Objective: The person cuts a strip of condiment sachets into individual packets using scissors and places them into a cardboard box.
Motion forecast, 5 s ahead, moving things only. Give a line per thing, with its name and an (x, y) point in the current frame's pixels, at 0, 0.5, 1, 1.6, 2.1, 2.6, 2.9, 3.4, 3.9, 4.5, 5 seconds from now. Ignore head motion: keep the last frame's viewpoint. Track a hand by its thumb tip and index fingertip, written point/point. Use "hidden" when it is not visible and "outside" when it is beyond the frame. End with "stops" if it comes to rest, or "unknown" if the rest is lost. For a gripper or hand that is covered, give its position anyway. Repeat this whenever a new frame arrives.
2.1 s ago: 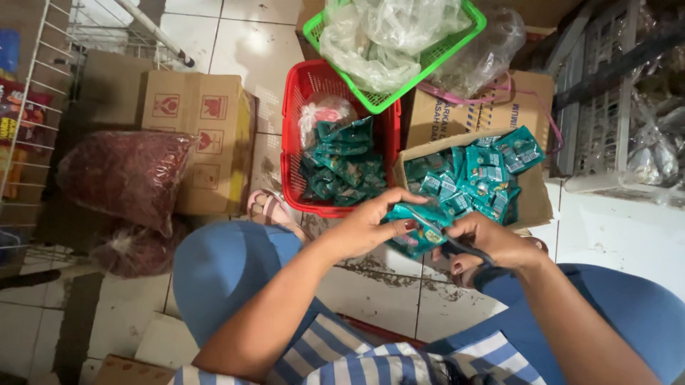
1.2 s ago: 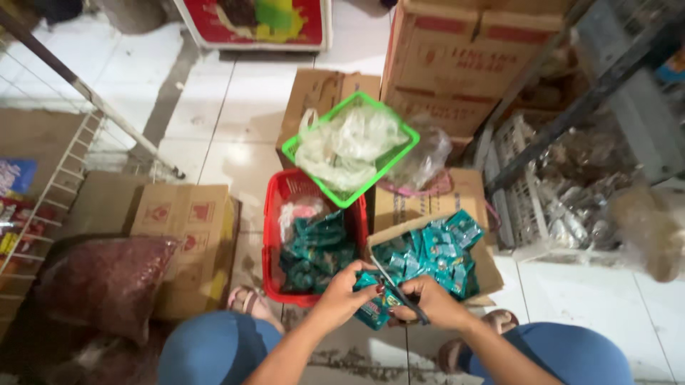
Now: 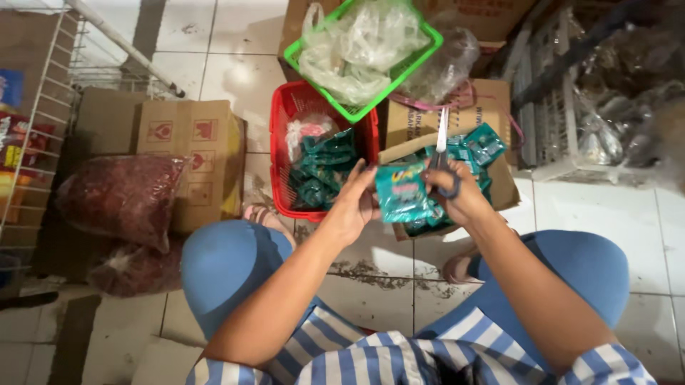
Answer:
black-handled scissors: (441, 156) (447, 211) (434, 224) (429, 229) (423, 231) (432, 236) (413, 218) (432, 193) (437, 187) (437, 182) (428, 196)
teal Bango sachet strip: (404, 192) (372, 185) (382, 192) (388, 200) (394, 204) (399, 205) (389, 214) (394, 200) (399, 188) (398, 202) (373, 187)
left hand: (372, 174)/(363, 159) (374, 199)/(350, 130) (378, 211)/(366, 142) (385, 220)/(376, 145) (395, 226)/(386, 153) (397, 227)/(399, 170) (395, 215)/(401, 198) (387, 192)/(385, 179) (408, 210)/(407, 199) (370, 185)/(373, 180) (369, 184)/(355, 148)
right hand: (428, 175)/(428, 168) (438, 241)/(429, 218) (436, 258)/(424, 236) (437, 257)/(426, 233) (424, 257)/(434, 244) (419, 258)/(423, 247) (416, 247)/(417, 238) (416, 205)/(426, 206) (428, 187)/(423, 195) (421, 200)/(423, 193) (413, 215)/(417, 208)

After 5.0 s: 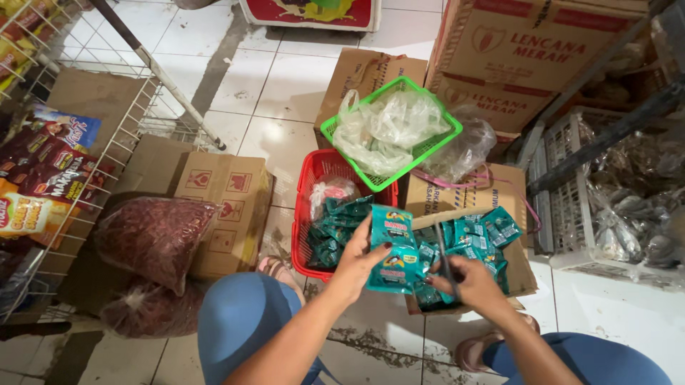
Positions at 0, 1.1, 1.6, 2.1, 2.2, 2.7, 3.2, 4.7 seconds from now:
black-handled scissors: (446, 265) (450, 289) (443, 296) (443, 302) (445, 301) (441, 299) (432, 300) (468, 244)
teal Bango sachet strip: (393, 250) (390, 248) (402, 255) (406, 269) (406, 269) (407, 286) (404, 284) (429, 267)
left hand: (390, 247)/(378, 211) (388, 258)/(381, 207) (395, 277)/(397, 215) (404, 290)/(405, 227) (403, 289)/(404, 226) (410, 290)/(422, 264) (409, 294)/(419, 268) (410, 269)/(406, 239)
right hand: (430, 282)/(434, 275) (455, 325)/(439, 303) (447, 328)/(432, 310) (442, 328)/(435, 315) (439, 324)/(439, 316) (440, 325)/(442, 316) (434, 329)/(440, 317) (444, 260)/(447, 253)

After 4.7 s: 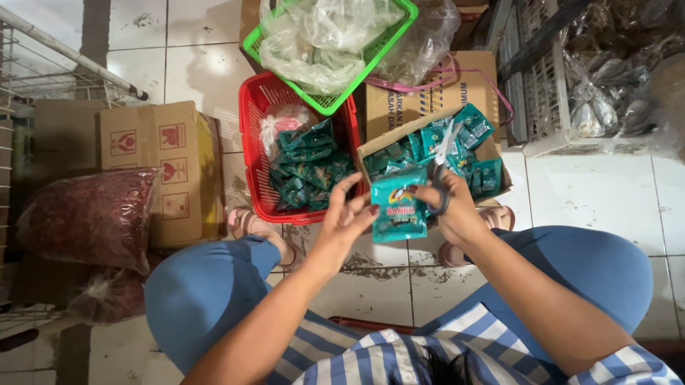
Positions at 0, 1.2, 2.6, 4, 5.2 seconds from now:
black-handled scissors: (440, 167) (437, 231) (416, 239) (434, 180) (429, 230)
teal Bango sachet strip: (399, 203) (377, 209) (386, 231) (393, 211) (370, 209)
left hand: (376, 213)/(368, 177) (370, 224)/(370, 171) (389, 245)/(389, 188) (374, 212)/(373, 181) (356, 225)/(367, 175)
right hand: (415, 190)/(418, 181) (440, 267)/(425, 241) (412, 264)/(420, 254) (411, 209)/(415, 198) (423, 262)/(413, 239)

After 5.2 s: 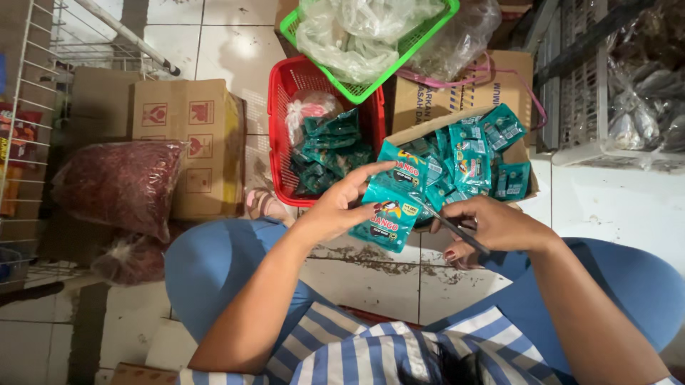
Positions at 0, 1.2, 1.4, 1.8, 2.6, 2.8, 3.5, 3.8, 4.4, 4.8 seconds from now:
black-handled scissors: (452, 227) (440, 238) (445, 242) (452, 247) (575, 170) (507, 186) (461, 193) (455, 185) (443, 144) (494, 133)
teal Bango sachet strip: (394, 199) (406, 230) (411, 232) (417, 239) (485, 199) hidden hidden hidden hidden hidden
teal Bango sachet strip: (331, 130) (331, 130) (331, 130) (331, 130) (331, 130) (331, 130) (332, 140) (329, 139) (398, 122) (432, 175)
left hand: (378, 214)/(394, 165) (395, 246)/(417, 190) (400, 250)/(422, 195) (408, 254)/(431, 201) (476, 200)/(486, 173) (436, 195)/(440, 175) (343, 155)/(345, 155) (331, 153)/(331, 153) (370, 110)/(367, 116) (407, 141)/(407, 125)
right hand: (443, 258)/(434, 234) (444, 273)/(442, 257) (440, 272)/(435, 256) (433, 270)/(415, 235) (539, 176)/(548, 174) (497, 208)/(518, 181) (468, 213)/(472, 189) (459, 208)/(468, 184) (415, 181)/(426, 146) (455, 160)/(468, 144)

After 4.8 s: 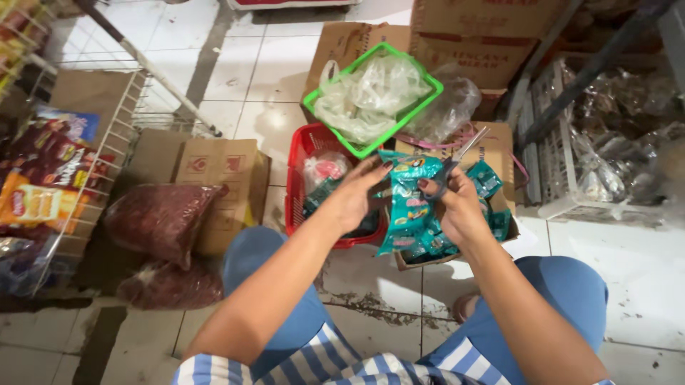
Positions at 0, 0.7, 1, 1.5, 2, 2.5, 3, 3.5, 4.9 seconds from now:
black-handled scissors: (451, 165) (435, 200) (442, 235) (431, 238) (426, 241) (427, 238) (432, 240) stops
teal Bango sachet strip: (409, 198) (381, 195) (376, 192) (374, 200) (379, 210) (377, 206) (379, 213) (387, 218) (393, 227)
left hand: (386, 165)/(388, 157) (375, 178)/(383, 173) (365, 172)/(375, 167) (365, 177)/(375, 173) (369, 184)/(380, 181) (368, 182)/(381, 180) (372, 188)/(383, 186) (380, 195)/(391, 192) (389, 203)/(403, 215)
right hand: (423, 184)/(434, 174) (424, 215)/(426, 194) (445, 254)/(432, 230) (440, 258)/(424, 241) (433, 256)/(417, 239) (434, 258)/(420, 238) (439, 254)/(425, 241) (442, 259)/(425, 240) (436, 258)/(422, 247)

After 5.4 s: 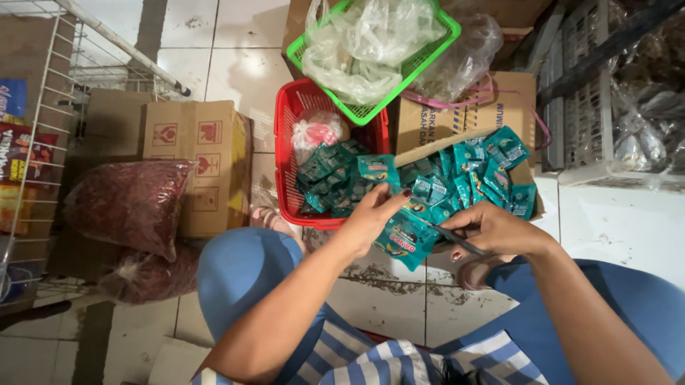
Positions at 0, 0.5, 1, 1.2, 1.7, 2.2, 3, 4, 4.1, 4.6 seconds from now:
black-handled scissors: (452, 236) (453, 232) (443, 225) (447, 216) (492, 174) (485, 174) (438, 223) (428, 232) stops
teal Bango sachet strip: (401, 222) (408, 221) (405, 218) (410, 214) (395, 177) (431, 206) (367, 184) (383, 200) (382, 201) (384, 212)
left hand: (406, 197)/(405, 198) (412, 222)/(419, 206) (410, 217)/(415, 211) (418, 215)/(423, 207) (404, 209)/(401, 187) (409, 223)/(400, 202) (356, 191)/(354, 163) (367, 199)/(378, 169) (370, 201)/(379, 167) (382, 219)/(391, 175)
right hand: (455, 259)/(439, 238) (464, 256)/(447, 237) (451, 252)/(437, 230) (437, 239)/(442, 229) (475, 188)/(475, 187) (457, 186)/(461, 174) (423, 241)/(426, 227) (432, 265)/(418, 247) (434, 266)/(421, 248) (429, 262)/(424, 250)

